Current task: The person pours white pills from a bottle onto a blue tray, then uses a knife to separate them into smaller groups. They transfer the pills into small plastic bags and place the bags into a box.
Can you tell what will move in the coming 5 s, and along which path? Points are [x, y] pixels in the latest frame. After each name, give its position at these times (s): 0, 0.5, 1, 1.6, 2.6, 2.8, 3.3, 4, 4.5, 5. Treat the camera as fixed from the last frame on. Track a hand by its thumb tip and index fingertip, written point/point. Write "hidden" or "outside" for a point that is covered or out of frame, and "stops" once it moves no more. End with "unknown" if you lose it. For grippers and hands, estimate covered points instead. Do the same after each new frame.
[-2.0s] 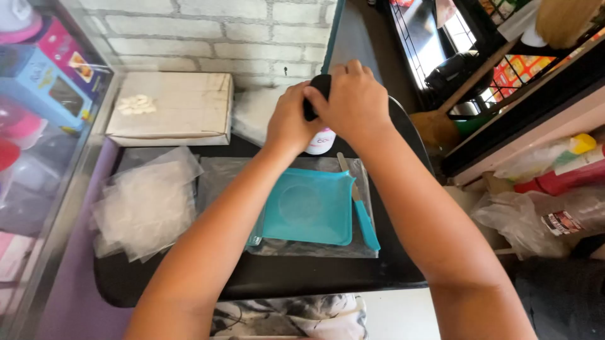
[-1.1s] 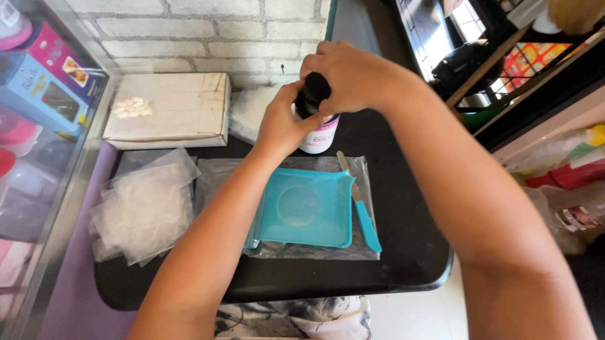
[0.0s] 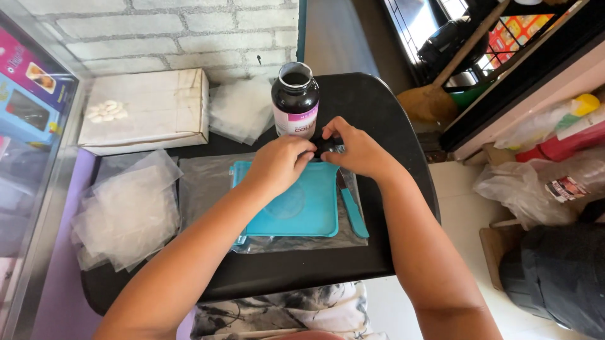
dark pill bottle with pink and white label: [295, 106] [300, 102] [286, 118] [284, 120] [282, 121] [282, 121] [282, 121] [293, 114] stops
left hand: [312, 155]/[310, 152] [281, 113]/[274, 82] [258, 104]/[268, 94] [273, 131]/[269, 99] [283, 160]/[262, 98] [282, 161]/[262, 99] [284, 157]/[268, 111] [271, 126]/[256, 97] [289, 135]/[270, 102] [317, 179]/[316, 161]
right hand: [324, 159]/[329, 137] [288, 126]/[321, 65] [278, 143]/[299, 85] [299, 171]/[283, 116] [286, 167]/[292, 130] [285, 169]/[291, 131] [285, 164]/[292, 130] [312, 134]/[320, 94] [308, 133]/[322, 84] [331, 153]/[338, 143]

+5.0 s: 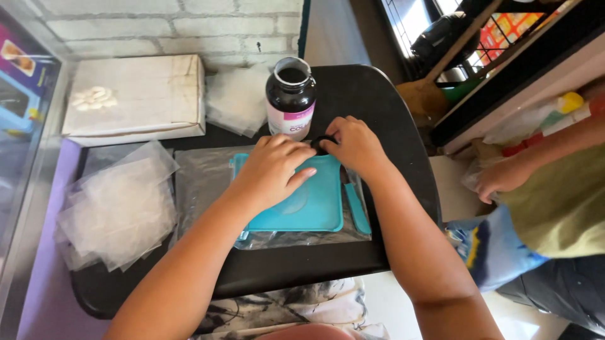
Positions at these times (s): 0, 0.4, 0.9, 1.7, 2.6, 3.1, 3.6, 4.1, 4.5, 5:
dark pill bottle with pink and white label: [290, 101] [290, 101] [290, 101] [292, 113] [293, 102] [290, 105] [282, 114] stops
black bottle cap: [323, 144] [322, 141] [319, 70] [281, 84] [294, 64] [288, 78] stops
blue pill counting tray: [295, 197] [295, 197] [295, 197] [295, 197] [295, 197] [295, 197] [283, 198] [286, 206] [289, 215] [290, 215]
left hand: [313, 172]/[311, 154] [311, 170]/[309, 153] [284, 121]/[253, 80] [307, 110]/[280, 65] [309, 106]/[283, 65] [298, 115]/[255, 66] [249, 246]/[222, 218] [253, 262]/[241, 227] [255, 271]/[232, 234] [327, 252]/[333, 237]
right hand: [324, 146]/[332, 136] [330, 131]/[336, 124] [316, 74]/[329, 58] [280, 85]/[269, 57] [287, 78]/[283, 40] [330, 71]/[342, 57] [322, 221]/[337, 193] [321, 229]/[336, 194] [342, 220]/[346, 198] [355, 219]/[360, 206]

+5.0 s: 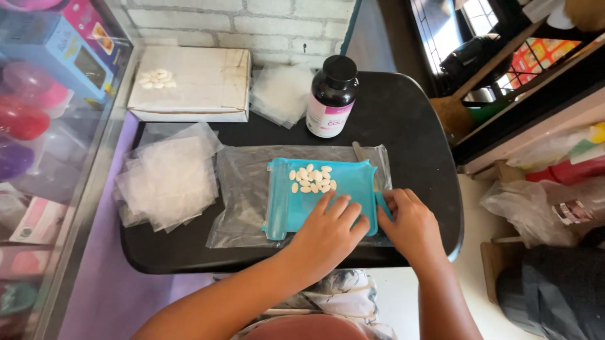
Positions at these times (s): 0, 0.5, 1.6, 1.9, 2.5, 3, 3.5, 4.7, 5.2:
blue pill counting tray: [320, 196] [319, 194] [319, 169] [319, 174] [317, 177] [319, 177] [322, 181] stops
knife with blue handle: [375, 189] [396, 171] [372, 144] [366, 155] [339, 169] [316, 189] [323, 203] [303, 217] [320, 214]
left hand: [352, 235]/[360, 220] [329, 216]/[315, 182] [291, 182]/[297, 153] [288, 185]/[294, 159] [283, 182]/[277, 144] [261, 174]/[260, 151] [279, 136]/[284, 124] [266, 138]/[281, 131] [266, 138]/[280, 131]
right hand: [379, 209]/[385, 198] [392, 191]/[400, 184] [369, 172]/[379, 163] [365, 180]/[375, 173] [356, 210]/[345, 200] [322, 219]/[318, 205] [324, 221]/[320, 217] [307, 245]/[301, 236] [323, 237]/[318, 229]

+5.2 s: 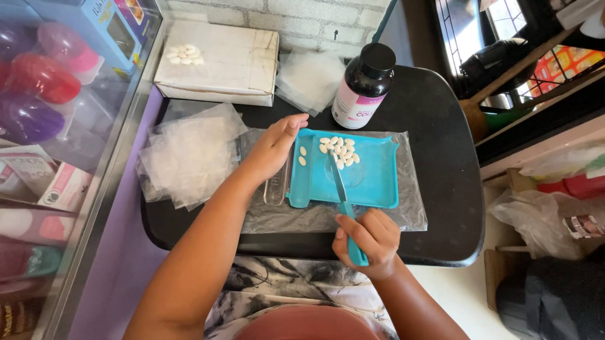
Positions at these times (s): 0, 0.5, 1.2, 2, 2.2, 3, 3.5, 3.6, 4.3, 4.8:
knife with blue handle: [344, 201] [330, 198] [335, 190] [352, 194] [347, 197] [339, 190] [354, 222] [358, 224] [343, 207] [355, 205]
left hand: [294, 121]/[306, 117] [293, 118]/[306, 115] [288, 114]/[299, 116] [285, 112]/[297, 114] [286, 112]/[297, 114] [285, 112]/[296, 114] [294, 117]/[302, 116] [294, 117]/[302, 117] [304, 123]/[309, 119] [303, 122]/[309, 119]
right hand: [344, 225]/[340, 216] [333, 224]/[327, 214] [337, 218]/[334, 202] [354, 222]/[350, 208] [349, 225]/[345, 210] [343, 218]/[335, 202] [358, 249]/[354, 238] [361, 251]/[358, 241] [338, 237]/[340, 221] [355, 230]/[351, 219]

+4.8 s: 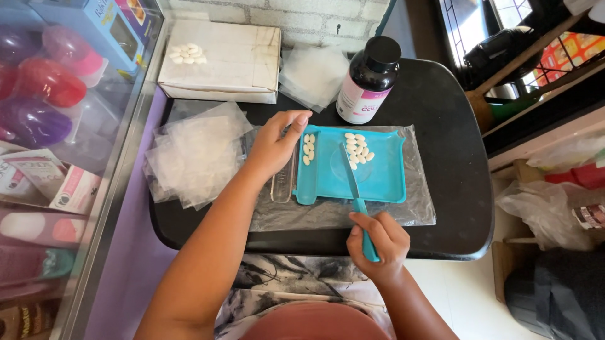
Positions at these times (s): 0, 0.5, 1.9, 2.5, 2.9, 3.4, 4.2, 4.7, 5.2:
knife with blue handle: [358, 199] [364, 193] [377, 227] [342, 213] [338, 210] [368, 202] [369, 192] [351, 191] [349, 195]
left hand: [304, 118]/[309, 114] [301, 116]/[309, 115] [309, 134]/[311, 121] [307, 123]/[310, 107] [308, 124]/[310, 109] [308, 122]/[311, 108] [308, 120]/[313, 107] [307, 120]/[311, 107] [302, 117]/[309, 105]
right hand: [359, 224]/[355, 213] [361, 216]/[359, 205] [378, 252]/[377, 245] [348, 239]/[342, 230] [345, 239]/[338, 228] [372, 229]/[368, 218] [365, 220]/[367, 209] [350, 224]/[349, 207] [355, 225]/[350, 209]

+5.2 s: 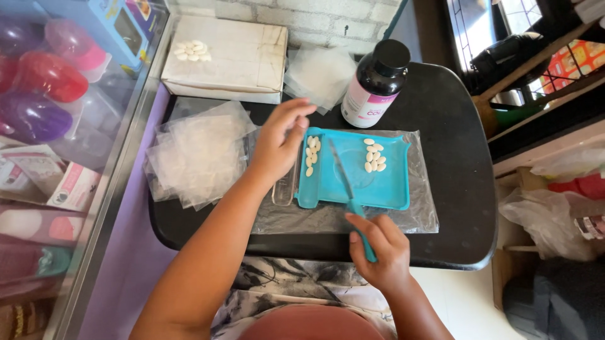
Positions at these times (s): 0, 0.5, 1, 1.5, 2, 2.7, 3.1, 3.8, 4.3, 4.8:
knife with blue handle: [352, 200] [390, 197] [360, 194] [338, 196] [385, 197] [409, 179] [411, 202] [418, 199] stops
left hand: [307, 119]/[314, 107] [284, 119]/[300, 103] [288, 119]/[301, 105] [293, 122]/[305, 108] [367, 189]/[384, 174] [400, 211]/[417, 184] [396, 215]/[413, 189] [369, 105]/[366, 79] [377, 120]/[391, 91] [375, 127]/[391, 91]
right hand: [357, 230]/[352, 214] [390, 223]/[388, 212] [361, 223]/[358, 210] [343, 225]/[337, 210] [396, 229]/[393, 214] [410, 207]/[416, 189] [403, 214]/[416, 190] [381, 67]/[419, 40] [380, 62]/[405, 37] [389, 68]/[393, 27]

